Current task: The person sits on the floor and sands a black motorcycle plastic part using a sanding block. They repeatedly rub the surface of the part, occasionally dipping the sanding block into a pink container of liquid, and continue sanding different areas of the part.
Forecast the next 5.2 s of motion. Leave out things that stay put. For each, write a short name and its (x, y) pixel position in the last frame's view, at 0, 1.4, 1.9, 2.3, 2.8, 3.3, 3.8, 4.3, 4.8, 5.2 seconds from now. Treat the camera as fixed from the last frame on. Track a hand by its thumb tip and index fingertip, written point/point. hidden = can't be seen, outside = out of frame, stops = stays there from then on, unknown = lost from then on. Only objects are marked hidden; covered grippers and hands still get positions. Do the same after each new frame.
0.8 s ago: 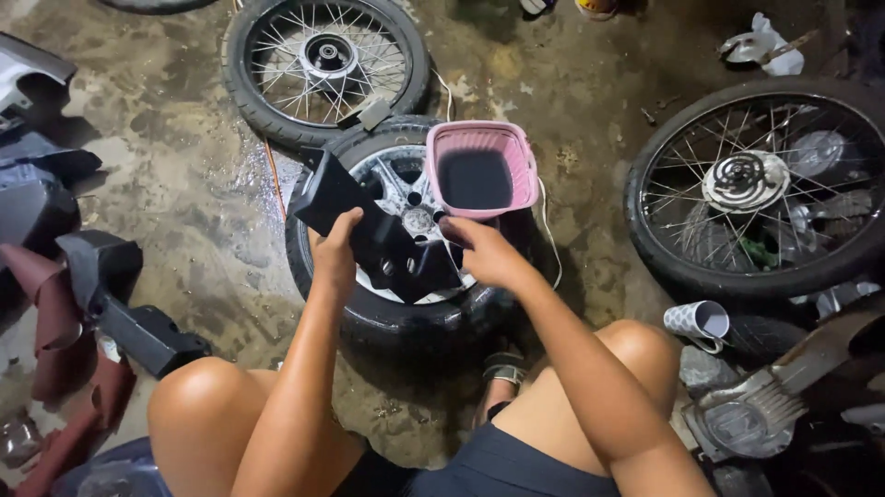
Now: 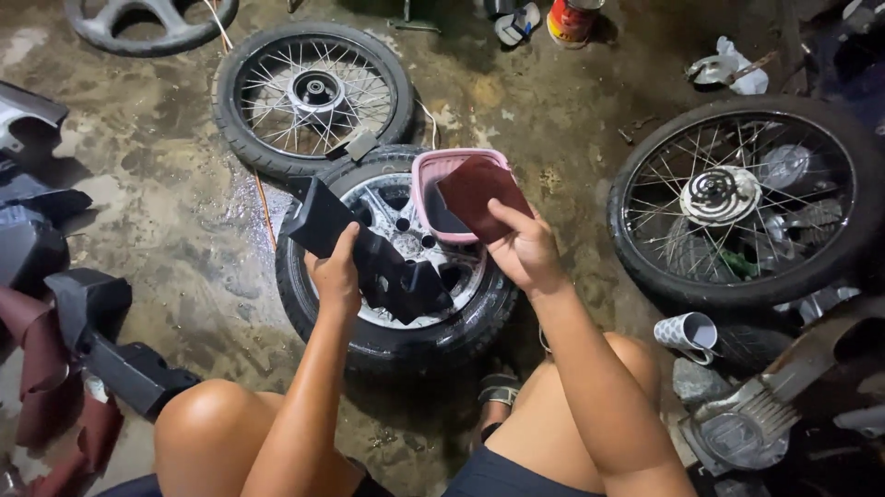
black plastic motorcycle part: (368, 257) (369, 260) (367, 262) (357, 256) (360, 250) (359, 251) (366, 250) (374, 245) (365, 240) (365, 236)
reddish-brown sandpaper piece: (481, 196) (459, 210) (455, 204) (450, 195) (453, 199) (444, 201) (446, 193) (436, 267) (422, 263) (415, 257)
left hand: (355, 235)/(338, 238) (339, 240)/(339, 246) (340, 245)/(334, 248) (334, 229)/(327, 233) (337, 223)/(330, 232) (336, 227)/(331, 228) (340, 243)/(336, 244) (363, 227)/(352, 224) (368, 236)/(358, 234) (372, 236)/(355, 230)
right hand: (492, 196)/(496, 169) (457, 224)/(460, 217) (455, 221)/(454, 199) (452, 201)/(450, 198) (445, 205)/(454, 203) (443, 208)/(446, 209) (448, 199)/(439, 196) (442, 280)/(432, 263) (429, 300)/(422, 263) (424, 296)/(415, 254)

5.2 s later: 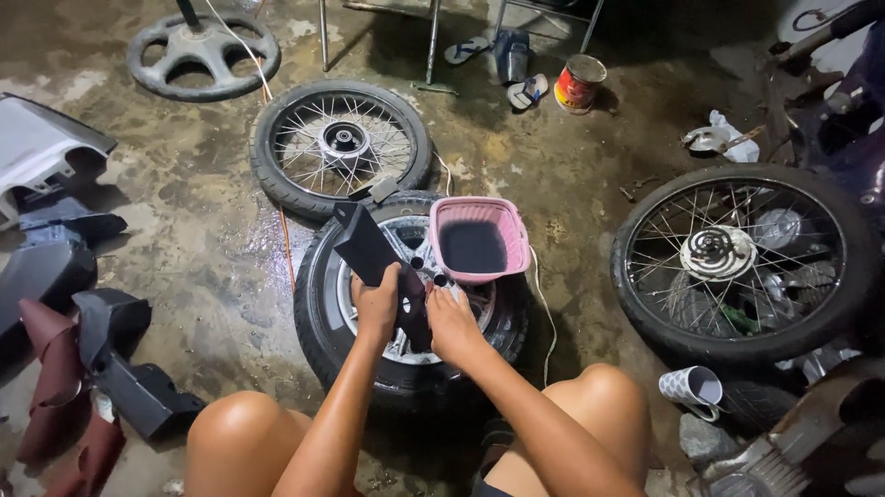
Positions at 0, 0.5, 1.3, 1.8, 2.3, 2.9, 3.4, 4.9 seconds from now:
right hand: (437, 330)/(430, 289) (434, 324)/(428, 291) (432, 319)/(427, 311) (423, 318)/(424, 305) (427, 318)/(426, 312) (427, 313)/(429, 314) (430, 313)/(428, 305) (439, 316)/(430, 303)

